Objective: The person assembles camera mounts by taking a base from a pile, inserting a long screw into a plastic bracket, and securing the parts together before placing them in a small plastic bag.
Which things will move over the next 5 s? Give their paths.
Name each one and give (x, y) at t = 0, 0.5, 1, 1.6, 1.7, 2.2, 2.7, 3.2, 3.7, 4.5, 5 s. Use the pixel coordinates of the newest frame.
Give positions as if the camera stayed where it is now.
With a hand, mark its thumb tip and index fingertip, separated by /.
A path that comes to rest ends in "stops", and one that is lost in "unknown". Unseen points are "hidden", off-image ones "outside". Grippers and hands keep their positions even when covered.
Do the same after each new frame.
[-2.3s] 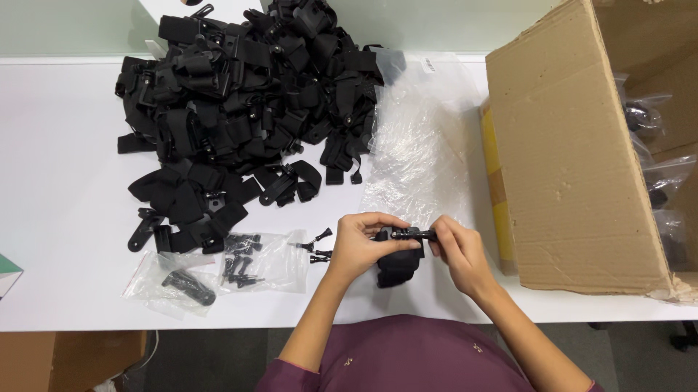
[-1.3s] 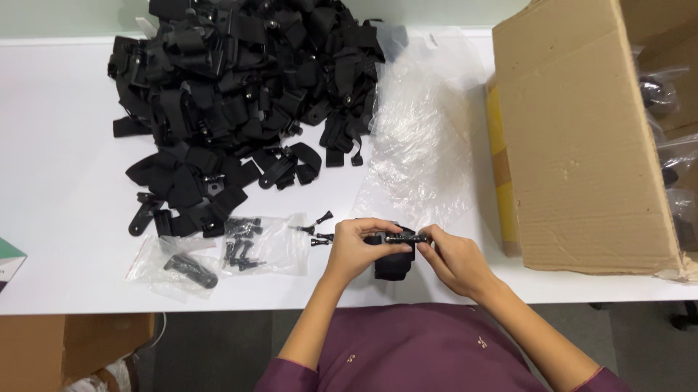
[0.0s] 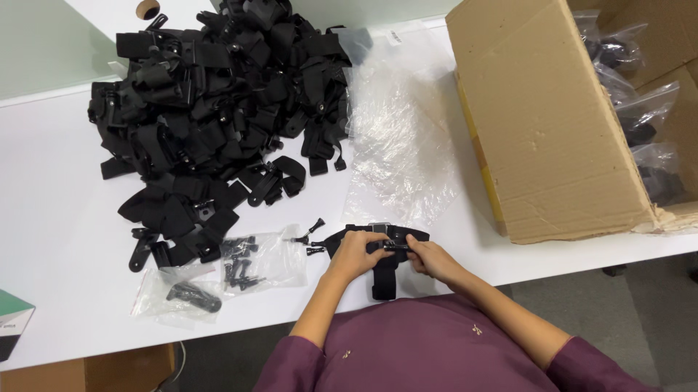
black head strap camera mount with thumb screw: (384, 253) (381, 245) (381, 245) (383, 241) (384, 233) (365, 224) (384, 233) (405, 243) (385, 225) (382, 223) (393, 241)
left hand: (392, 252)/(388, 239) (377, 245)/(370, 225) (374, 243)/(374, 231) (373, 243)/(359, 248) (360, 232)/(372, 248) (360, 222)/(355, 206) (375, 219)/(388, 207) (402, 253)/(415, 229) (374, 226)/(371, 208) (369, 221)/(375, 202) (378, 235)/(386, 214)
right hand: (409, 235)/(418, 261) (398, 220)/(402, 245) (394, 251)/(398, 221) (401, 249)/(401, 233) (403, 249)/(402, 229) (404, 245)/(386, 240) (396, 241)/(390, 223) (403, 203)/(394, 187) (410, 211)/(400, 204) (409, 216)/(410, 191) (387, 235)/(382, 191)

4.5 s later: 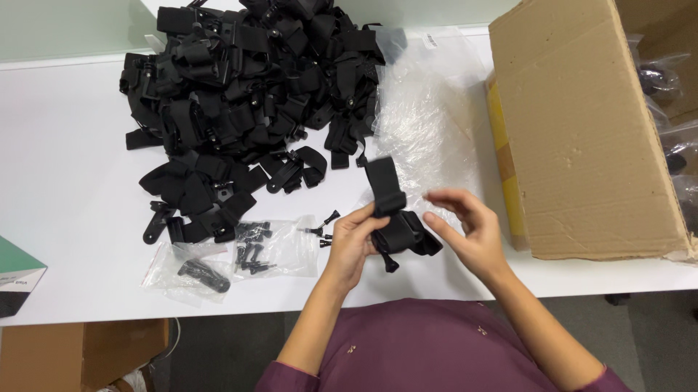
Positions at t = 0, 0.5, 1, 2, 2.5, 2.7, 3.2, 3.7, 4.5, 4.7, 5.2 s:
black head strap camera mount with thumb screw: (397, 223) (406, 243) (405, 248) (394, 232) (392, 257) (383, 248) (388, 244) (421, 265) (464, 251) (463, 251) (450, 240)
small clear zip bag: hidden hidden hidden hidden hidden hidden (385, 206) (385, 206) (385, 206) (384, 204) (405, 220)
left hand: (384, 220)/(392, 202) (392, 235)/(401, 215) (390, 241)/(400, 222) (368, 212)/(388, 225) (376, 219)/(391, 226) (364, 216)/(385, 224) (366, 220)/(385, 228) (411, 232)/(423, 240) (407, 235)/(403, 217) (395, 224)/(393, 218) (408, 232)/(402, 233)
right hand: (426, 219)/(430, 194) (403, 235)/(402, 191) (415, 219)/(428, 169) (410, 229)/(405, 207) (400, 227)/(394, 215) (391, 252)/(385, 219) (405, 248)/(402, 236) (426, 238)/(415, 237) (480, 224)/(463, 234) (478, 224)/(463, 233) (474, 212)/(447, 219)

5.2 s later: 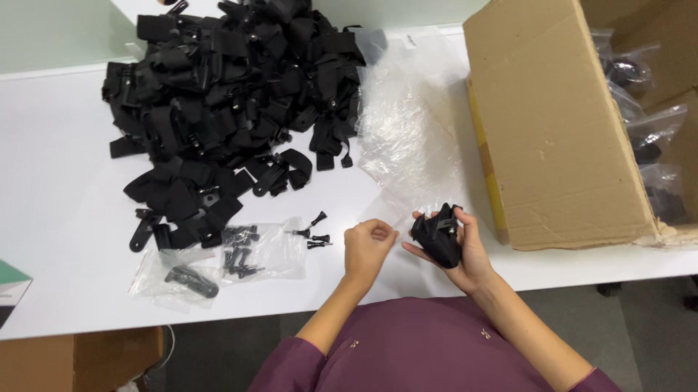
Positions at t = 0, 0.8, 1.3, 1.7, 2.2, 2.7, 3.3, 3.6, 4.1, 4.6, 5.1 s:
black head strap camera mount with thumb screw: (437, 236) (434, 226) (418, 229) (402, 245) (409, 243) (403, 233) (416, 234) (377, 221) (384, 227) (406, 232) (404, 227)
small clear zip bag: (390, 219) (401, 255) (408, 248) (384, 236) (395, 239) (386, 224) (404, 222) (374, 221) (379, 230) (400, 233) (398, 230)
left hand: (396, 231)/(391, 231) (390, 241)/(394, 217) (400, 249)/(398, 212) (398, 256)/(384, 210) (392, 255)/(389, 218) (390, 248)/(390, 207) (403, 251)/(404, 206) (378, 237)/(361, 205) (355, 238)/(357, 235) (357, 243)/(354, 224) (377, 230)/(372, 221)
right hand: (459, 208)/(433, 216) (463, 199)/(437, 208) (416, 234)/(435, 220) (405, 262)/(408, 250) (409, 239)/(409, 223) (405, 240)/(405, 221) (406, 243)/(410, 231) (398, 262)/(403, 241) (411, 230)/(410, 225) (437, 224)/(436, 217) (424, 228)/(423, 223)

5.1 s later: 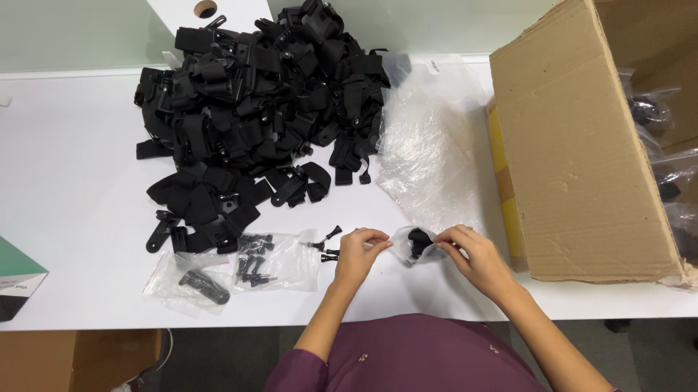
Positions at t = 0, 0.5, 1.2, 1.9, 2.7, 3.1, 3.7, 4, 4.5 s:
black head strap camera mount with thumb screw: (418, 244) (403, 247) (403, 246) (402, 243) (404, 244) stops
small clear zip bag: (416, 246) (403, 246) (402, 244) (401, 244) (403, 244) stops
left hand: (390, 245)/(385, 236) (374, 245)/(372, 243) (373, 246)/(371, 243) (382, 247)/(380, 237) (376, 242)/(365, 219) (385, 246)/(383, 239) (389, 248)/(385, 241) stops

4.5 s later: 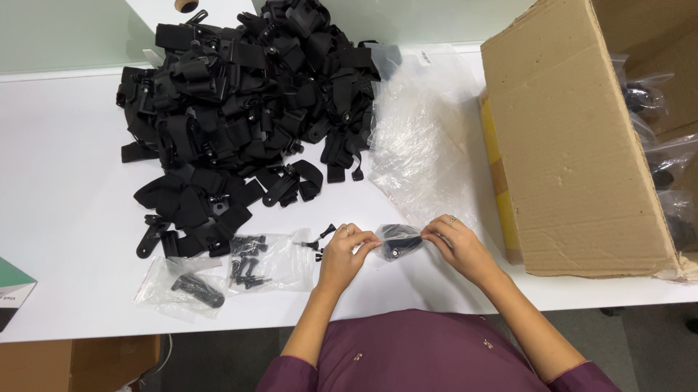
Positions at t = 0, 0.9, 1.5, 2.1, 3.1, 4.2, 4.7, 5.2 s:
black head strap camera mount with thumb screw: (400, 242) (400, 242) (401, 240) (402, 240) (401, 245) (395, 260) (442, 262) (559, 238)
small clear zip bag: (399, 242) (398, 242) (400, 241) (401, 240) (401, 246) (395, 260) (439, 261) (554, 235)
left hand: (380, 244)/(374, 241) (373, 241)/(371, 240) (381, 240)/(380, 237) (387, 241)/(385, 231) (395, 246)/(393, 246) (393, 261)/(392, 259) (430, 264)/(428, 257) (559, 238)/(530, 229)
right hand: (425, 238)/(425, 233) (424, 240)/(423, 236) (423, 242)/(423, 237) (423, 241)/(423, 236) (414, 252)/(415, 246) (405, 267)/(407, 260) (457, 276)/(462, 268) (582, 266)/(626, 264)

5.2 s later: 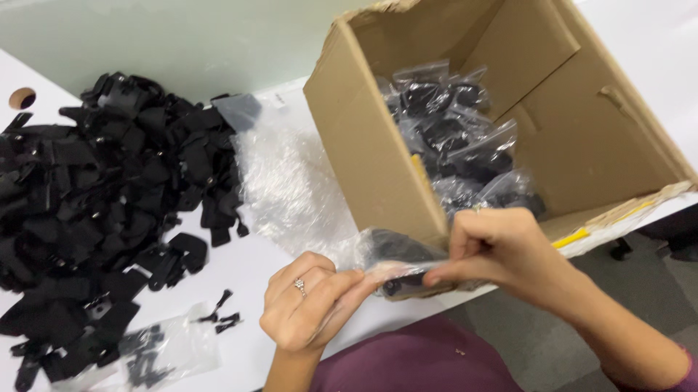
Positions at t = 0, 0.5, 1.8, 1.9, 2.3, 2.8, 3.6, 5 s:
black head strap camera mount with thumb screw: (400, 262) (505, 117) (450, 98) (450, 98) (472, 80) hidden hidden hidden
small clear zip bag: (393, 262) (501, 114) (449, 92) (451, 91) (475, 75) hidden hidden hidden
small clear zip bag: hidden hidden hidden hidden hidden hidden (341, 260) (268, 285)
left hand: (387, 270)/(352, 273) (434, 207)/(383, 153) (439, 215)/(388, 163) (433, 213)/(388, 164) (280, 224)/(242, 206) (293, 278)/(251, 258) (317, 281)/(318, 273) (293, 294)/(288, 303)
right hand: (436, 278)/(470, 265) (523, 130)/(552, 113) (441, 111)/(442, 86) (442, 109)/(445, 77) (468, 101)/(458, 47) (407, 198)/(425, 120) (357, 264)/(355, 256) (311, 279)/(314, 271)

